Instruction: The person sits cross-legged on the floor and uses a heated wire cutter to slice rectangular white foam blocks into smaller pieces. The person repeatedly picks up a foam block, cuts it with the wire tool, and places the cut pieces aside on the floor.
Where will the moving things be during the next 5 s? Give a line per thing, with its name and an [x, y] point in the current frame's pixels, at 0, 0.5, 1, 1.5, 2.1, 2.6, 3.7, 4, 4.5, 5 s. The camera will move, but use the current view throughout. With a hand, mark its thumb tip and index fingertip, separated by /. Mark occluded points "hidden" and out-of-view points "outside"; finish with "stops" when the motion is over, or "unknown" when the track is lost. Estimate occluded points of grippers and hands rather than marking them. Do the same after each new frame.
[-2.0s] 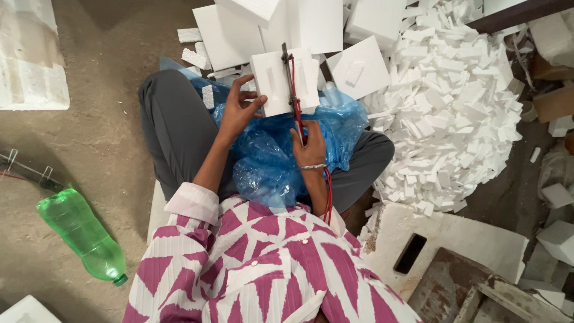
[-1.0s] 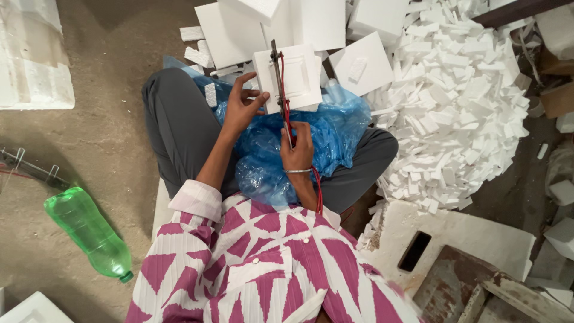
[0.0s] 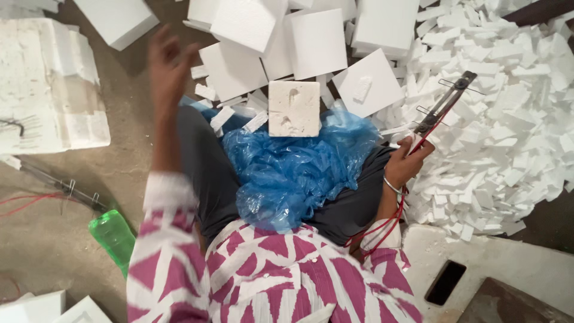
hot wire cutter with red cable: [439, 112] [441, 113] [426, 121] [311, 115] [299, 119] [297, 119] [278, 120] [300, 111] [433, 117] [419, 110]
square white foam block: [248, 21] [241, 30] [278, 101] [282, 105] [282, 104] [282, 106] [287, 105] [286, 105] [285, 101] [281, 116]
left hand: [195, 51]/[167, 31] [237, 56]/[213, 48] [266, 128]/[250, 106] [269, 128]/[250, 101] [270, 129]/[251, 102] [262, 126]/[254, 108] [266, 124]/[258, 110] [262, 123]/[257, 110] [250, 102]/[252, 97] [255, 107]/[245, 92]
right hand: [410, 136]/[418, 139] [410, 136]/[417, 140] [396, 147]/[404, 146] [309, 151]/[316, 148] [297, 151]/[304, 149] [293, 152]/[301, 150] [280, 153]/[286, 152] [293, 156]/[300, 157] [400, 145]/[407, 149] [393, 141]/[400, 146]

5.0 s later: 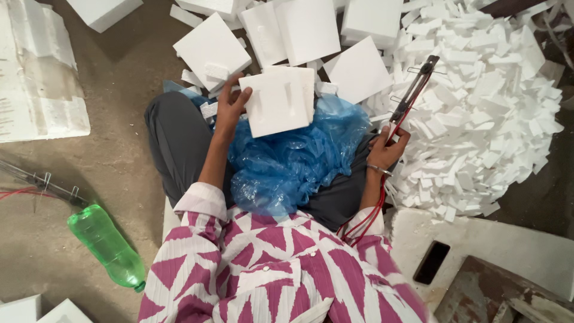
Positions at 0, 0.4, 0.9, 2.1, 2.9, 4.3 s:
hot wire cutter with red cable: [411, 96] [389, 103] [311, 104] [302, 106] [281, 108] [353, 87]
square white foam block: [276, 101] [279, 96] [279, 97] [277, 96] [279, 95] [281, 89]
left hand: [250, 92]/[239, 77] [258, 102]/[242, 79] [261, 99]/[244, 79] [254, 115]/[246, 94] [258, 114]/[249, 95] [261, 113]/[246, 91]
right hand: [386, 127]/[392, 131] [368, 137]/[376, 137] [309, 142]/[315, 138] [300, 139]/[308, 135] [282, 143]/[289, 138] [334, 129]/[342, 128]

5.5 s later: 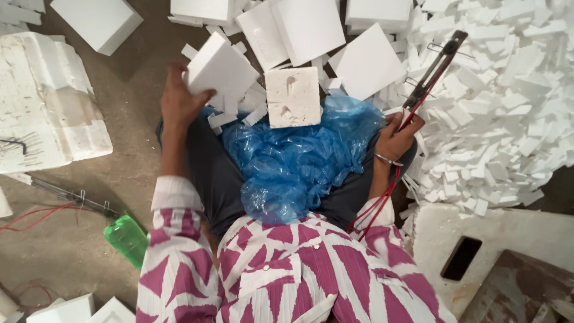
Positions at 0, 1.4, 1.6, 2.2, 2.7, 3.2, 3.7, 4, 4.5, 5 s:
hot wire cutter with red cable: [430, 79] [323, 103] [321, 103] [316, 106] [305, 108] [292, 109] [283, 111] [285, 112] [420, 90] [415, 91]
square white foam block: [222, 72] [291, 96] [289, 95] [291, 96] [290, 96] [289, 95] [291, 96] [292, 96] [291, 108] [285, 102]
left hand: [212, 92]/[182, 71] [279, 120]/[264, 105] [278, 120]/[263, 104] [272, 122]/[262, 100] [272, 121]/[262, 100] [272, 121]/[262, 99] [273, 121]/[262, 102] [274, 121]/[258, 108] [257, 113]/[250, 98] [263, 115]/[241, 92]
right hand: [400, 112]/[407, 115] [320, 142]/[328, 136] [320, 142]/[327, 136] [316, 140]/[323, 134] [304, 142]/[312, 136] [292, 144]/[301, 137] [287, 147]/[295, 139] [288, 148]/[295, 141] [393, 125]/[400, 123] [390, 124]/[396, 123]

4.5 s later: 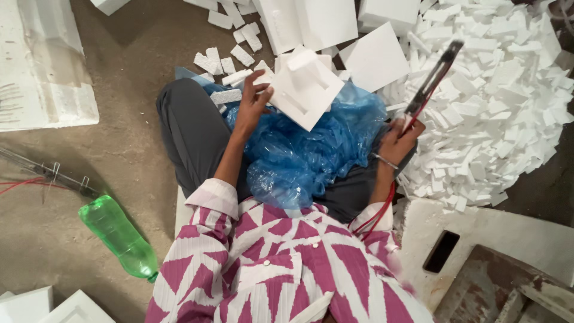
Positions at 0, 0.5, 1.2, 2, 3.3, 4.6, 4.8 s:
hot wire cutter with red cable: [430, 87] [424, 88] [345, 91] [321, 92] [294, 93] [448, 90] [458, 85]
square white foam block: [305, 91] [300, 84] [297, 81] [295, 80] [297, 79] [42, 19] hidden
left hand: [270, 92]/[263, 77] [276, 95]/[254, 70] [272, 97]/[263, 74] [274, 96]/[263, 76] [275, 97]/[265, 77] [37, 54]/[64, 47] [113, 56]/[94, 34]
right hand: [401, 118]/[408, 117] [397, 118]/[402, 118] [340, 131]/[348, 126] [319, 126]/[326, 122] [291, 129]/[300, 123] [419, 114]/[428, 113] [423, 110]/[432, 113]

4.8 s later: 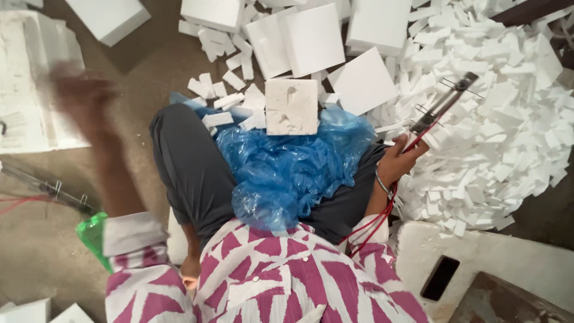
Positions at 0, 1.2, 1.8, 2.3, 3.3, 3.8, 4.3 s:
hot wire cutter with red cable: [438, 111] [447, 114] [328, 121] [316, 122] [303, 121] [291, 118] [286, 116]
square white foam block: [314, 39] [284, 102] [293, 102] stops
left hand: [96, 92]/[80, 72] [264, 120]/[254, 123] [271, 123]/[259, 116] [274, 124]/[261, 117] [272, 125]/[265, 112] [273, 125]/[266, 112] [274, 124]/[258, 106]
right hand: [405, 135]/[414, 138] [412, 138]/[420, 136] [320, 156]/[329, 151] [310, 154]/[316, 150] [296, 150]/[304, 149] [287, 150]/[296, 148] [285, 151]/[292, 148]

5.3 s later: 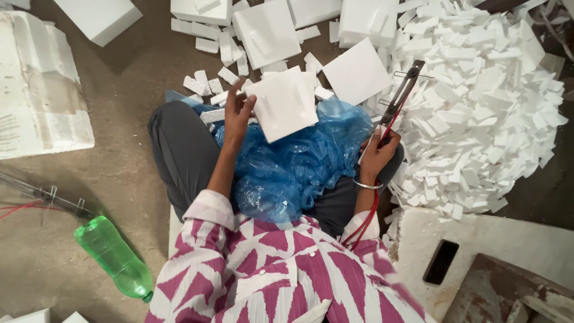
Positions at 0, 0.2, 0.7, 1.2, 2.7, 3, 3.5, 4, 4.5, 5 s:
hot wire cutter with red cable: [398, 101] [399, 101] [329, 111] [313, 110] [279, 113] [277, 114] [396, 88] [423, 95] [428, 91] [434, 96]
square white foam block: [268, 33] [268, 33] [268, 33] [268, 33] [268, 33] [268, 33] [268, 33] [268, 33] [270, 24] [285, 93]
left hand: [255, 99]/[242, 81] [260, 107]/[239, 85] [266, 108]/[251, 88] [268, 109]/[252, 88] [268, 118]/[256, 102] [269, 117]/[256, 103] [249, 117]/[243, 103] [188, 64]/[186, 53] [265, 47]/[236, 32] [260, 113]/[251, 101]
right hand: [378, 130]/[382, 133] [378, 130]/[383, 132] [326, 147]/[332, 141] [311, 147]/[317, 143] [280, 150]/[288, 144] [279, 149]/[286, 143] [373, 130]/[379, 129] [395, 121]/[402, 125] [397, 116]/[403, 121] [404, 120]/[410, 122]

